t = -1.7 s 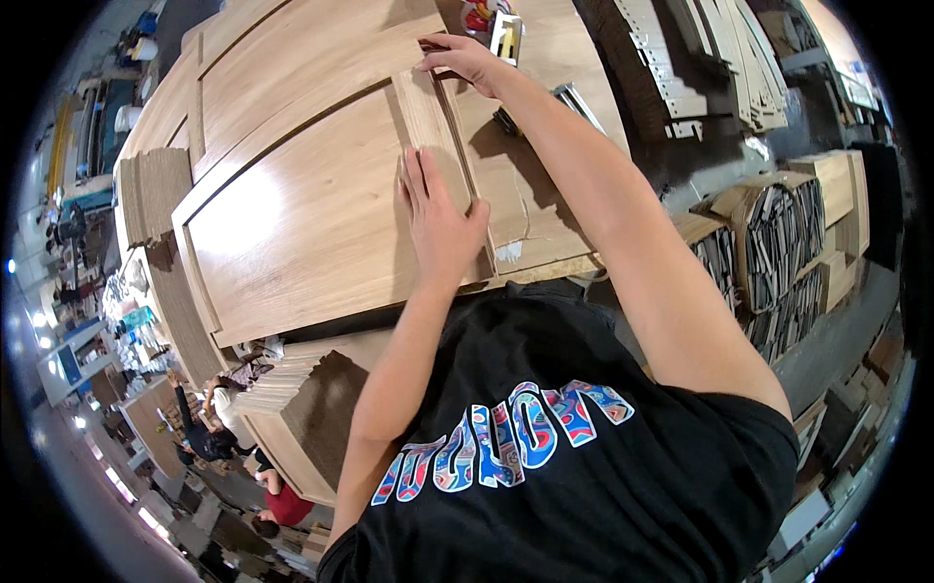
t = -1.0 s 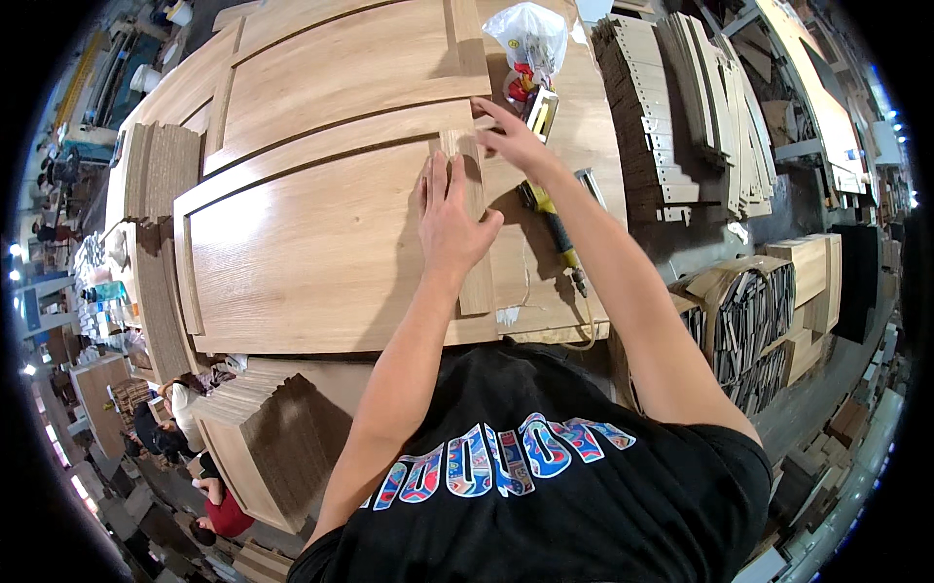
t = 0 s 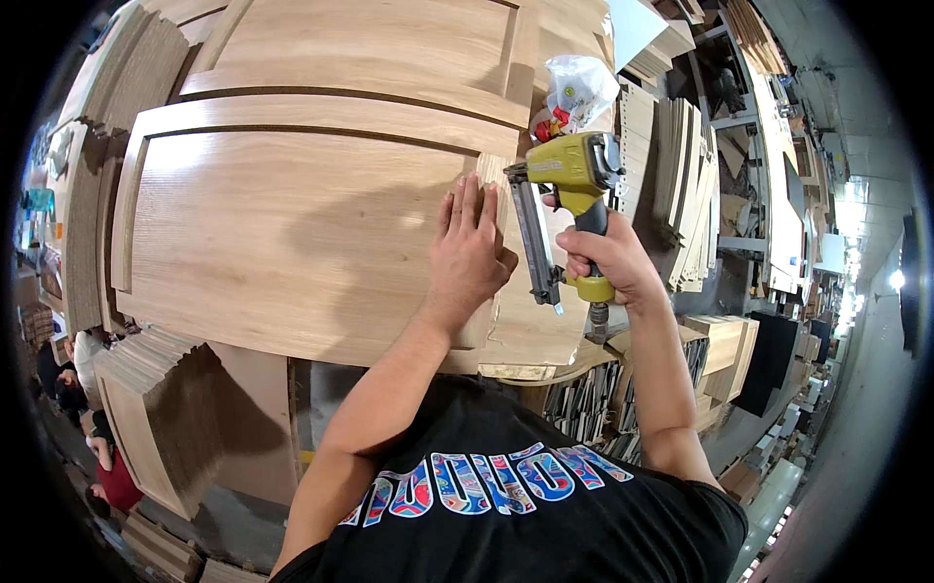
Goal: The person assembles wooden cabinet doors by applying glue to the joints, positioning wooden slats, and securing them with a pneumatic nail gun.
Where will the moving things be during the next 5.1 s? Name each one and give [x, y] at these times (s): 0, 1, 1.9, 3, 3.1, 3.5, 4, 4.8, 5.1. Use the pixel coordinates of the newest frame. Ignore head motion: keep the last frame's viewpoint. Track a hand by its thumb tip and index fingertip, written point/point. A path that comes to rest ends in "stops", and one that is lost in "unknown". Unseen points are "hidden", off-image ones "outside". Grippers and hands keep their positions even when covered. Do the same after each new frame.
yellow pneumatic nail gun: [569, 197] [556, 181] [560, 233] [544, 284] [543, 285] [540, 283] [533, 342] [528, 334] [529, 349]
left hand: [499, 248]/[492, 184] [503, 250]/[493, 183] [490, 334]/[469, 274] [490, 332]/[471, 271] [490, 332]/[471, 271] [492, 329]/[458, 269] [487, 344]/[450, 317] [273, 330]/[231, 305] [113, 242]/[98, 236]
right hand: [559, 239]/[550, 210] [548, 215]/[537, 198] [550, 268]/[557, 271] [539, 328]/[531, 306] [539, 329]/[532, 308] [538, 330]/[538, 312] [534, 387]/[530, 368] [542, 378]/[539, 354] [529, 393]/[540, 366]

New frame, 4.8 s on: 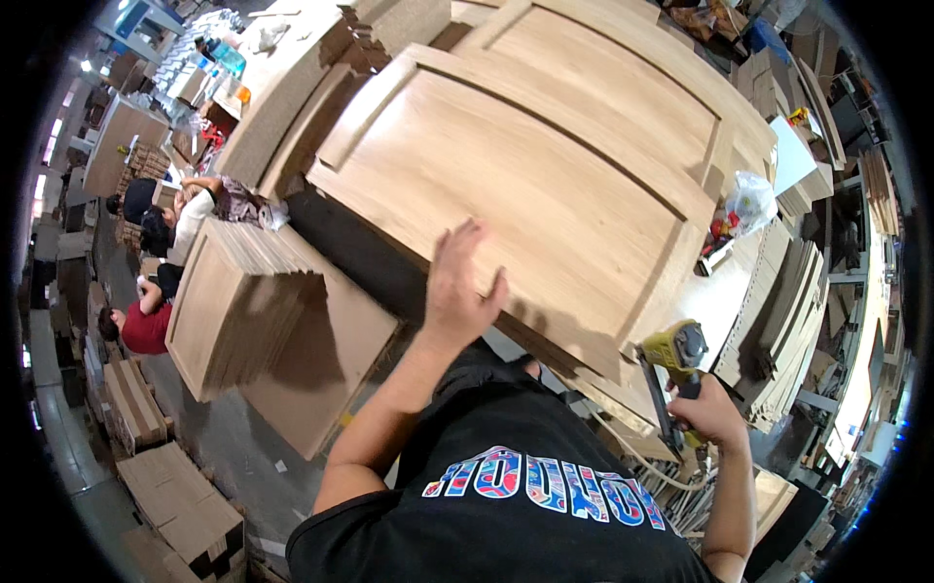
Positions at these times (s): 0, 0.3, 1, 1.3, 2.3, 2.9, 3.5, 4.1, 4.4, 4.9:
yellow pneumatic nail gun: [674, 367] [676, 375] [572, 296] [556, 302] [687, 463] [651, 375] [650, 376] [649, 375] [649, 376] [689, 406]
long wooden slat: hidden [327, 84] [321, 71] [303, 36] [507, 280] [512, 298] [504, 292] [502, 291] stops
left hand: [498, 268]/[486, 226] [332, 126]/[317, 113] [305, 116]/[295, 122] [274, 105]/[262, 98] [388, 231]/[416, 196] [558, 343]/[595, 319] [553, 340]/[585, 317] [556, 341]/[586, 317] stops
right hand: [671, 405]/[673, 389] [662, 411]/[676, 393] [538, 341]/[564, 326] [522, 336]/[543, 329] [666, 458]/[674, 458] [625, 389]/[636, 377] [624, 383]/[635, 373] [621, 385]/[630, 375] [619, 386]/[629, 378] [656, 426]/[659, 424]

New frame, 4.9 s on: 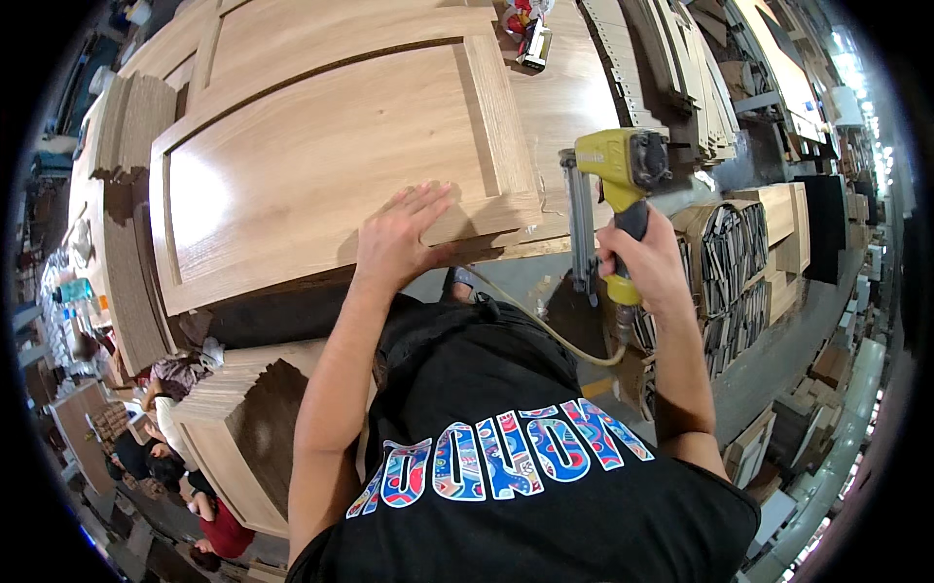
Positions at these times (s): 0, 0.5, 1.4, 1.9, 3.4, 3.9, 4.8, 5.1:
yellow pneumatic nail gun: [616, 187] [574, 218] [531, 217] [523, 216] [388, 236] [335, 239] [252, 250] [246, 262]
long wooden slat: [350, 248] [344, 253] [334, 256] [333, 259] [314, 259] [292, 265] [255, 278] [248, 283]
left hand: [451, 241]/[450, 198] [461, 242]/[456, 196] [452, 246]/[461, 197] [459, 245]/[465, 194] [311, 281]/[302, 236] [293, 282]/[281, 232] [245, 292]/[226, 253] [239, 292]/[218, 250]
right hand: [600, 233]/[603, 228] [580, 265]/[569, 247] [542, 268]/[542, 263] [537, 268]/[521, 247] [405, 283]/[413, 269] [346, 282]/[369, 268] [268, 279]/[275, 266] [258, 288]/[264, 266]

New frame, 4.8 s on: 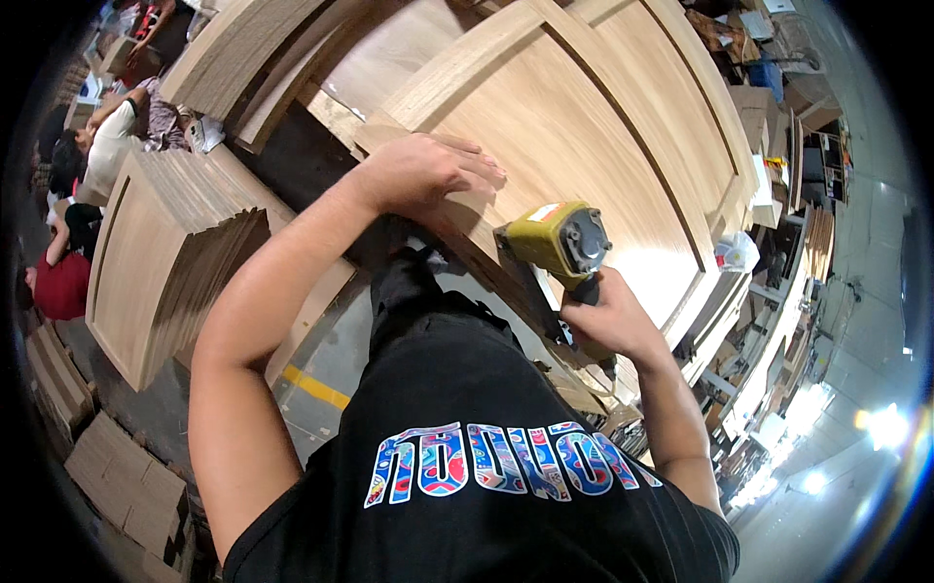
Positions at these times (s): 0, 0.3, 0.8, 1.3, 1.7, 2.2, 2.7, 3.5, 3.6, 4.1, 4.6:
yellow pneumatic nail gun: [558, 255] [505, 241] [389, 117] [302, 69] [272, 44] [281, 58] [275, 58] [281, 64] [275, 62] [296, 32] [690, 238]
long wooden slat: [496, 245] [500, 247] [488, 228] [481, 220] [471, 212] [478, 218] [481, 217] [481, 214] [481, 214] [497, 232] [499, 270]
left hand: [451, 225]/[497, 191] [451, 222]/[499, 181] [379, 171]/[398, 122] [382, 171]/[402, 124] [385, 173]/[404, 128] [388, 173]/[407, 129] [390, 172]/[408, 129] [390, 172]/[407, 130] [390, 173]/[407, 130] [387, 170]/[405, 125] [414, 213]/[455, 159]
right hand: [566, 307]/[562, 292] [565, 314]/[551, 278] [526, 273]/[522, 257] [492, 243]/[490, 221] [471, 213]/[473, 197] [474, 209]/[474, 192] [472, 205]/[472, 176] [475, 213]/[476, 171] [472, 212]/[473, 169] [486, 217]/[491, 172] [594, 320]/[603, 316]

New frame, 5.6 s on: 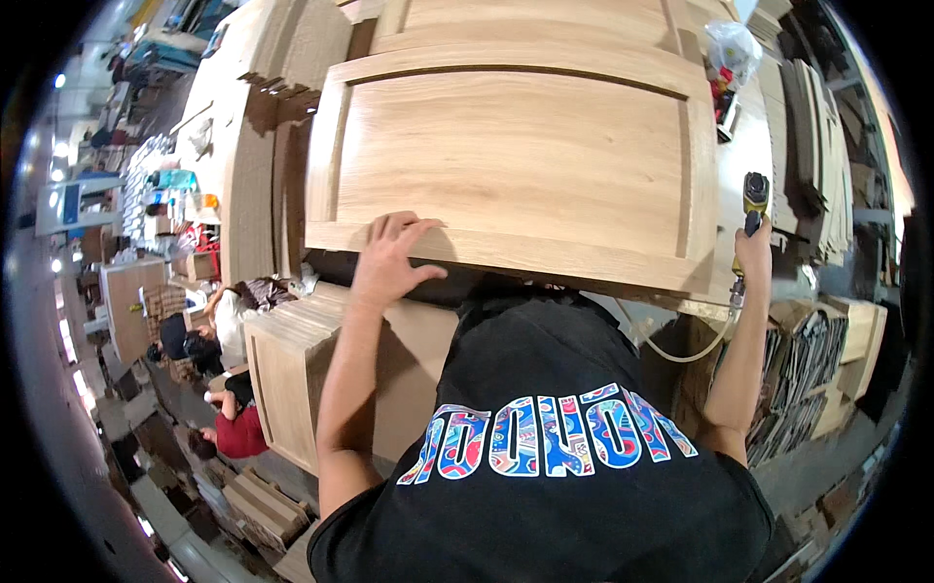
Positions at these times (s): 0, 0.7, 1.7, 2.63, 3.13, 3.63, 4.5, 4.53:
yellow pneumatic nail gun: [753, 207] [726, 214] stops
wooden cabinet door panel: [518, 160] [520, 158] [547, 34] outside outside [558, 12] [531, 0] outside
short wooden slat: [700, 178] [705, 164] [783, 51] hidden hidden hidden hidden hidden
long wooden slat: [511, 254] [504, 260] [535, 157] hidden hidden hidden hidden hidden
left hand: [434, 264]/[430, 223] [345, 177]/[324, 180] [304, 72]/[297, 83] outside outside outside/[396, 9] [384, 73]/[370, 61] [383, 74]/[369, 62]
right hand: [742, 230]/[765, 215] [692, 234]/[705, 225] [764, 143]/[785, 141] [763, 25]/[770, 56] [743, 8]/[739, 10] [700, 37]/[706, 48] [700, 98]/[712, 102] [700, 100]/[712, 101]

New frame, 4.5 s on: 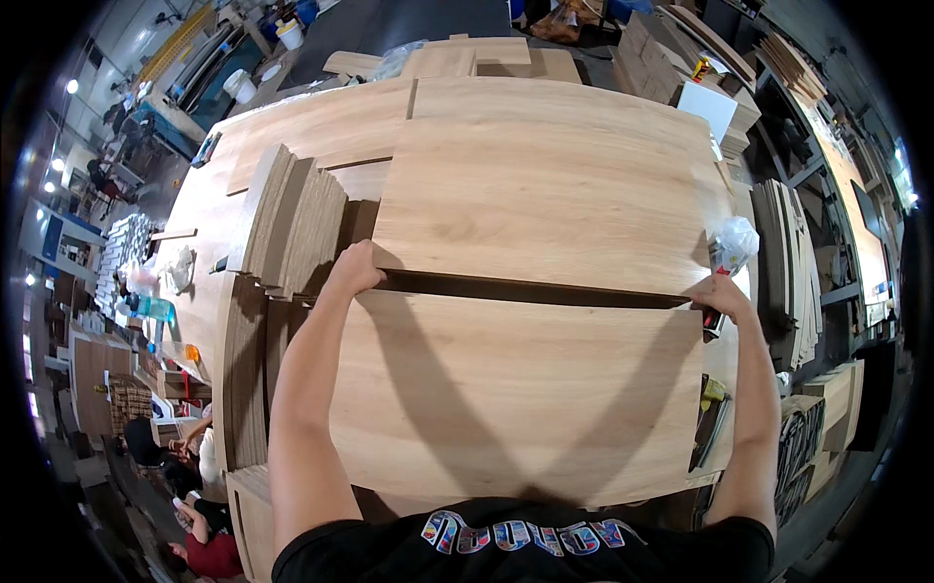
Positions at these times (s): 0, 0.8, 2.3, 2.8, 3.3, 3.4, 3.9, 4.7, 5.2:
long wooden slat: hidden hidden [297, 349] [259, 316] [356, 297] [444, 363] [544, 364] [545, 309] [549, 313]
left hand: [384, 277]/[368, 258] [382, 273]/[370, 255] [312, 372]/[286, 368] [282, 391]/[270, 381] [293, 422]/[276, 411] [308, 421]/[304, 414] [435, 387]/[430, 355] [485, 324]/[472, 284] [653, 330]/[636, 296]
right hand: [694, 299]/[703, 295] [709, 296]/[709, 277] [596, 412]/[616, 387] [569, 419]/[587, 390] [642, 392]/[646, 367] [674, 391]/[661, 363] [690, 361]/[680, 357] [687, 311]/[688, 306] [685, 316]/[686, 311]

